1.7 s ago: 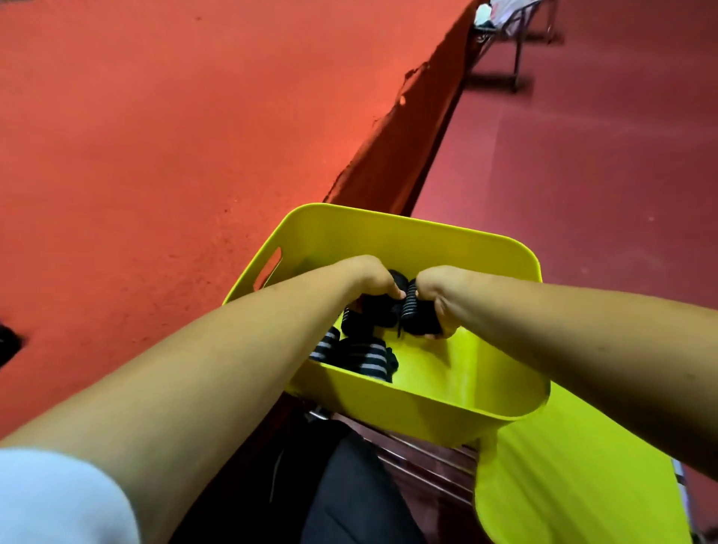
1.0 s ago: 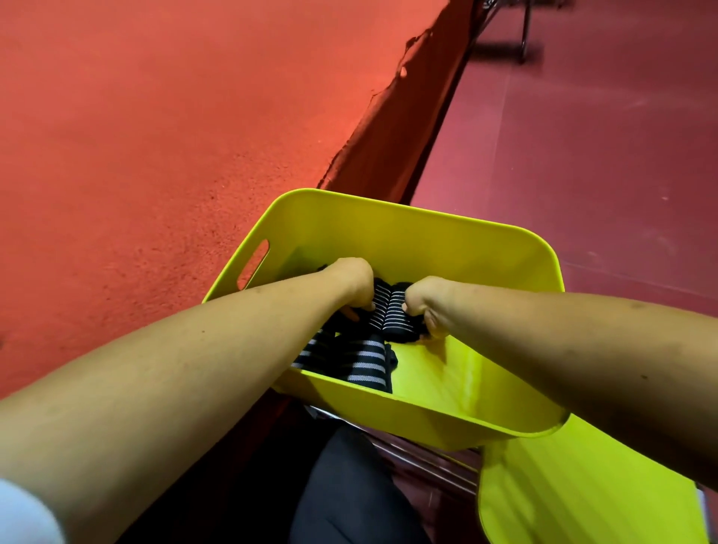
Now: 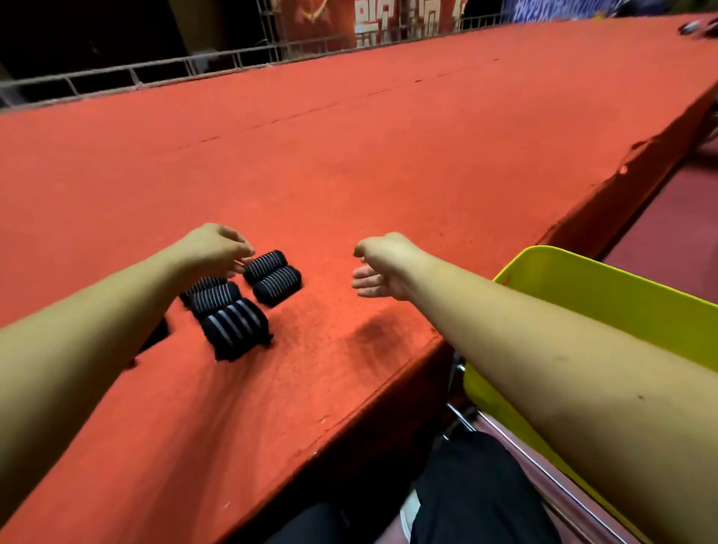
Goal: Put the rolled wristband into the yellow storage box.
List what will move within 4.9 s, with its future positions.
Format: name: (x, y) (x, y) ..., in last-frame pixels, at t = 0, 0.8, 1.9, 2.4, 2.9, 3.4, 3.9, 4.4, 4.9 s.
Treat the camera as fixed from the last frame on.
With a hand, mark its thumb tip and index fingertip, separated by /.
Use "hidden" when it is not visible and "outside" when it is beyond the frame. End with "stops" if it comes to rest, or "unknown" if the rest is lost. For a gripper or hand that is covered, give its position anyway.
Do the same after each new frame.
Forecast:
black rolled wristband with thin stripes: (264, 266) (276, 261) (551, 291) (535, 311) (540, 321) stops
black rolled wristband with thin stripes: (277, 285) (281, 278) (597, 309) (555, 336) (569, 343) stops
black rolled wristband with wide grey stripes: (236, 329) (236, 329) (236, 329) (236, 329) (236, 329) (236, 329) (235, 330) (215, 310) (234, 328)
left hand: (247, 253)/(250, 256) (269, 259)/(264, 273) (557, 289)/(552, 291) (528, 311)/(517, 304) (551, 275)/(542, 280) (245, 277)/(248, 283) (222, 310)/(216, 328) (203, 305)/(220, 319) (142, 314)/(119, 305)
right hand: (356, 256)/(358, 262) (278, 274)/(287, 275) (573, 297)/(582, 309) (543, 333)/(554, 338) (579, 293)/(587, 299) (353, 276)/(355, 280) (236, 326)/(242, 334) (215, 307)/(227, 315) (226, 306)/(226, 315)

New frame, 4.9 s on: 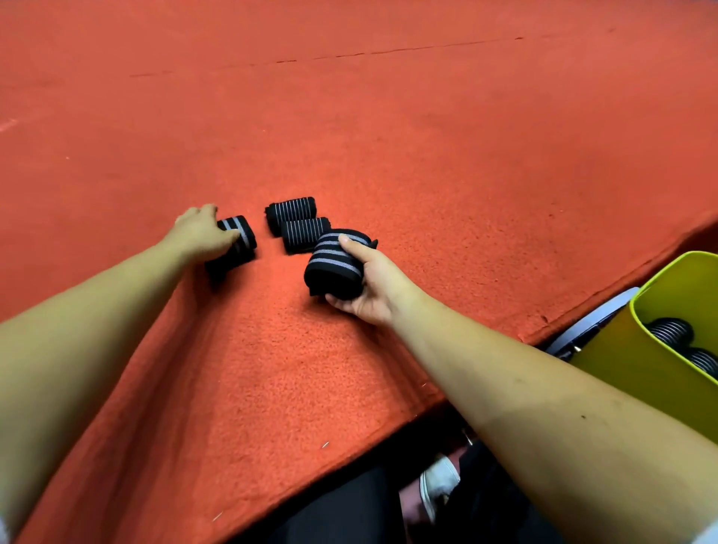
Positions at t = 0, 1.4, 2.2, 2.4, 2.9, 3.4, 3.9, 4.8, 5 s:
black rolled wristband with wide grey stripes: (338, 265) outside outside outside outside stops
black rolled wristband with wide grey stripes: (232, 241) outside outside outside outside outside (664, 373) hidden hidden
left hand: (234, 228)/(210, 214) outside outside/(677, 400) outside/(684, 402) outside (678, 322)/(676, 337) (621, 339)/(606, 337) (439, 210)/(445, 218) (312, 218)/(318, 224)
right hand: (335, 240)/(327, 249) outside outside outside outside outside/(701, 364) (651, 378)/(640, 379) (591, 223)/(616, 214) (443, 226)/(441, 230)

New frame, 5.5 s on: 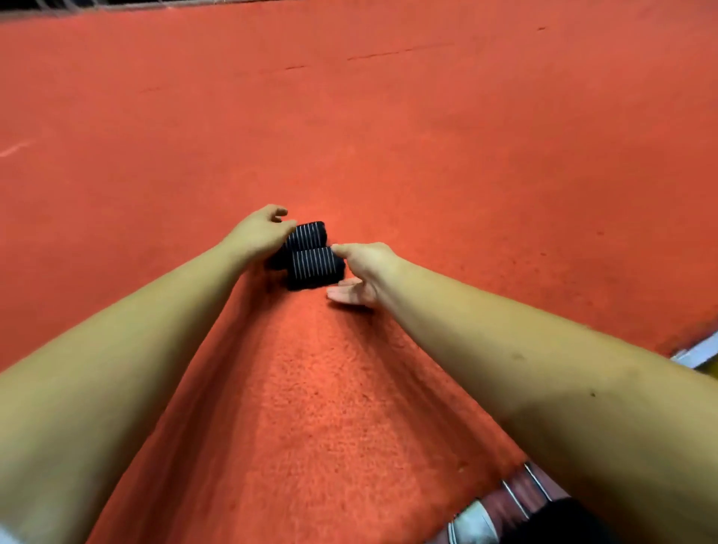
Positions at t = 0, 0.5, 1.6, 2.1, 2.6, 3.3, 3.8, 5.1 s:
black rolled wristband with thin stripes: (303, 237) (316, 227) outside outside outside outside outside hidden
black rolled wristband with thin stripes: (315, 267) (345, 240) outside outside outside outside outside hidden
left hand: (292, 222)/(285, 215) (317, 212)/(326, 229) outside outside outside outside outside outside
right hand: (329, 252)/(331, 258) (343, 236)/(346, 238) outside outside outside outside outside outside

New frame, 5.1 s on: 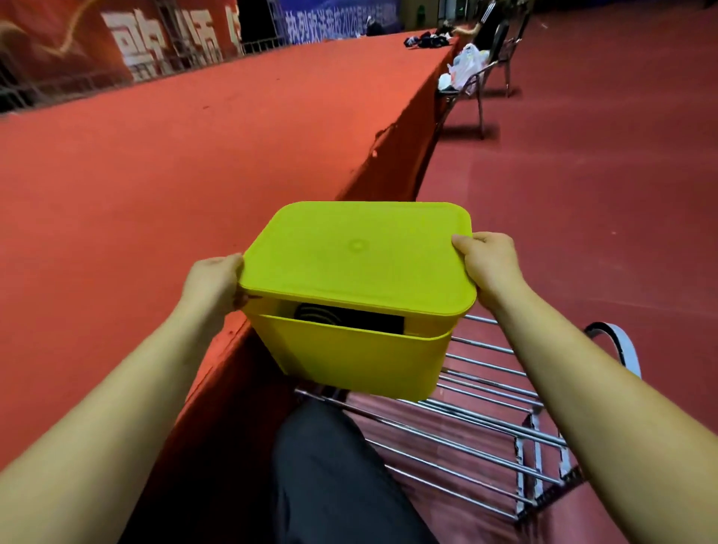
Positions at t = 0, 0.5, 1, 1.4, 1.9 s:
yellow storage box lid: (358, 247) (345, 268) (345, 264) (347, 265) (352, 259)
left hand: (240, 255)/(243, 267) (242, 272)/(232, 286) (244, 271)/(235, 292) (246, 269)/(235, 287) (247, 266)/(237, 285)
right hand: (450, 241)/(452, 258) (457, 265)/(458, 270) (449, 242)/(449, 267) (448, 242)/(454, 265) (459, 255)/(455, 266)

